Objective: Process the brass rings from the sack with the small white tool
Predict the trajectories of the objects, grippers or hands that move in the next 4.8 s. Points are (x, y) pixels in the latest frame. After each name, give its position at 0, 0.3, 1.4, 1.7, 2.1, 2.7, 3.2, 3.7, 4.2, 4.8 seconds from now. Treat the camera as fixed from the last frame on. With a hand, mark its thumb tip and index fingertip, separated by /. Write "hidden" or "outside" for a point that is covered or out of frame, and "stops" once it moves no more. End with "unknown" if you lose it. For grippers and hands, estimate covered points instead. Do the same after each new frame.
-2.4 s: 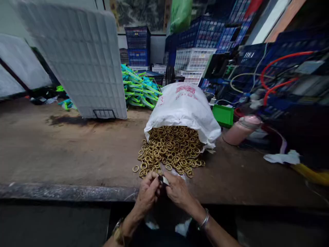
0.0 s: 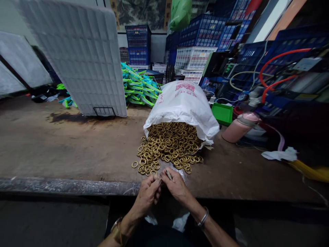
small white tool: (169, 175) (169, 177) (159, 164) (162, 165) (171, 170) (169, 173) (169, 174) (161, 182) (162, 179) (161, 182)
bunch of brass rings: (159, 178) (161, 179) (148, 195) (146, 194) (149, 185) (150, 184) (158, 180) (154, 181) (157, 183) (154, 182)
left hand: (161, 178)/(159, 186) (161, 178)/(159, 184) (153, 179)/(153, 181) (150, 178)/(151, 182) (158, 180)/(158, 177) (161, 180)/(159, 183) (159, 180)/(158, 186) (157, 178)/(155, 182) (158, 180)/(156, 186) (156, 181)/(153, 188)
right hand: (162, 173)/(166, 180) (166, 176)/(167, 181) (161, 165)/(161, 164) (163, 167)/(162, 167) (163, 173)/(165, 173) (160, 175)/(163, 179) (160, 173)/(161, 179) (168, 188)/(160, 184) (170, 182)/(163, 179) (166, 188)/(159, 185)

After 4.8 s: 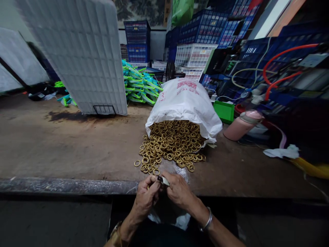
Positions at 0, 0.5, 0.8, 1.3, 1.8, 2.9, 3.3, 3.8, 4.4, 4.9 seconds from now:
small white tool: (164, 180) (164, 180) (170, 169) (160, 164) hidden (175, 186) (178, 184) (168, 190) (174, 189) (170, 190)
bunch of brass rings: (158, 180) (158, 181) (168, 198) hidden hidden hidden hidden hidden hidden hidden
bunch of brass rings: hidden hidden hidden hidden hidden (165, 191) (168, 193) (162, 193) (167, 184) (167, 185)
left hand: (160, 180)/(157, 187) (160, 183)/(157, 191) (169, 200)/(166, 204) unknown
right hand: (170, 186)/(163, 184) (172, 184)/(164, 181) (173, 172)/(168, 173) (163, 165)/(159, 164) (166, 164)/(168, 168) (166, 185)/(167, 190) (167, 184)/(170, 191) (174, 195)/(165, 191) (181, 194)/(172, 189) (178, 193)/(170, 191)

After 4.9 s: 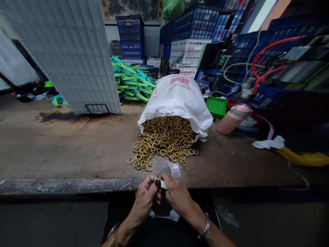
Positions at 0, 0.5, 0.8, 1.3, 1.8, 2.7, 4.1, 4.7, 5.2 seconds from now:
small white tool: (162, 185) (163, 182) (183, 166) (185, 162) (166, 171) (163, 174) (152, 167) (160, 169) (164, 166)
bunch of brass rings: (158, 179) (156, 181) (154, 186) (151, 194) (155, 172) (155, 174) (137, 191) (151, 171) (156, 171)
left hand: (159, 181)/(158, 184) (160, 183)/(159, 188) (158, 183)/(161, 189) (155, 177)/(154, 182) (155, 173)/(157, 178) (153, 173)/(153, 181) (140, 176)/(143, 176) (151, 170)/(151, 176) (155, 169)/(155, 176)
right hand: (169, 187)/(162, 185) (171, 186)/(164, 182) (185, 169)/(181, 164) (184, 162)/(182, 163) (157, 171)/(159, 175) (161, 174)/(160, 178) (156, 168)/(153, 166) (154, 168)/(155, 171) (157, 164)/(160, 170)

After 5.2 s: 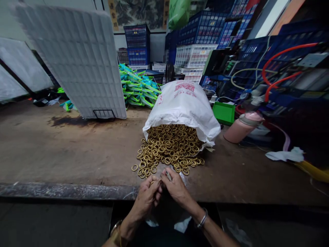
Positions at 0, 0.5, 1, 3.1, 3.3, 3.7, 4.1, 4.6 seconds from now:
small white tool: (169, 176) (165, 178) (162, 178) hidden (162, 169) (164, 170) (156, 179) (156, 171)
bunch of brass rings: (160, 181) (158, 180) (157, 179) hidden hidden (154, 176) (147, 180) (144, 194)
right hand: (162, 174)/(165, 180) (165, 179)/(162, 181) (169, 182)/(162, 178) unknown

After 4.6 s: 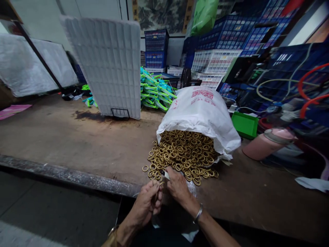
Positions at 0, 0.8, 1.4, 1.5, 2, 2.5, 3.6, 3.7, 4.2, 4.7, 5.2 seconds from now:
small white tool: (166, 175) (155, 167) (163, 171) (165, 172) (172, 171) (175, 174) (168, 180) (167, 177) (167, 175) (168, 177) (167, 181)
bunch of brass rings: (155, 196) (142, 190) (156, 175) (159, 176) (162, 177) (164, 177) (162, 178) (160, 178) (136, 184) (146, 188) (157, 187)
left hand: (160, 184)/(159, 192) (147, 178)/(146, 180) (158, 170)/(158, 175) (161, 169)/(159, 175) (163, 173)/(163, 180) (163, 174)/(162, 181) (163, 176)/(161, 183) (163, 177)/(160, 184) (139, 171)/(141, 174) (152, 178)/(151, 179) (161, 178)/(160, 182)
right hand: (172, 180)/(166, 175) (160, 171)/(157, 168) (165, 172)/(162, 171) (165, 173)/(163, 172) (164, 170)/(167, 177) (165, 170)/(168, 178) (172, 185)/(164, 181) (174, 182)/(167, 179) (168, 177)/(166, 174) (170, 178)/(167, 178) (167, 183)/(163, 181)

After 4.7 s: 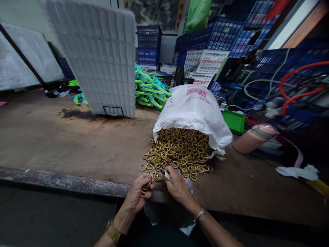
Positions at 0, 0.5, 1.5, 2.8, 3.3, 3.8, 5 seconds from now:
small white tool: (167, 175) (166, 179) (171, 177) (159, 176) (166, 173) (172, 170) (179, 185)
bunch of brass rings: (145, 188) (157, 186) (161, 185) (160, 223) hidden hidden hidden
brass ring: hidden hidden hidden hidden hidden (167, 177) (170, 188)
left hand: (151, 177)/(149, 179) (160, 177)/(159, 181) (163, 178)/(160, 182) (166, 215)/(163, 217) unknown
right hand: (168, 176)/(165, 176) (166, 181)/(161, 179) (168, 177)/(167, 181) (161, 177)/(159, 173) (165, 174)/(163, 176) (169, 172)/(168, 177) (172, 184)/(172, 191)

